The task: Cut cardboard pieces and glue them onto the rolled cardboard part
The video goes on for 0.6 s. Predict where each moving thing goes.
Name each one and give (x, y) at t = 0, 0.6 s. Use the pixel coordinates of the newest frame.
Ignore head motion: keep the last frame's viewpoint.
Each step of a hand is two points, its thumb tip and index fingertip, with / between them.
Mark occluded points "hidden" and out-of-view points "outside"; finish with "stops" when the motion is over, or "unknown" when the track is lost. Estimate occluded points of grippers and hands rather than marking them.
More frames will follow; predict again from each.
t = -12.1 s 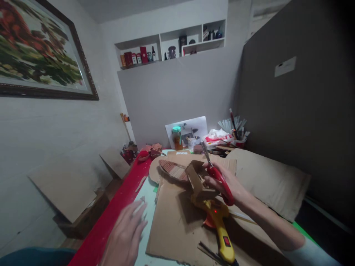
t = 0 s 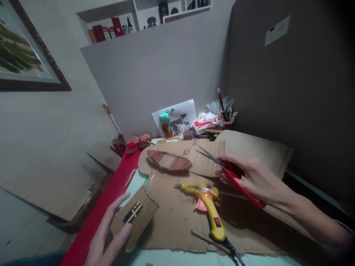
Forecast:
red-handled scissors: (229, 170) (302, 220)
rolled cardboard part: (136, 216) (144, 203)
left hand: (128, 211)/(126, 194) (146, 209)/(136, 192)
right hand: (218, 170)/(216, 166) (309, 229)/(289, 217)

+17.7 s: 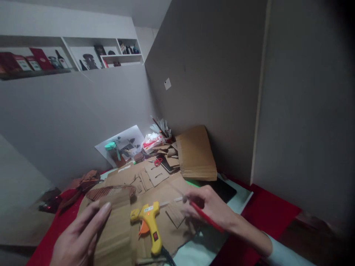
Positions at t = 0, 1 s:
red-handled scissors: (195, 206) (204, 190)
right hand: (179, 207)/(189, 210) (190, 183)/(192, 183)

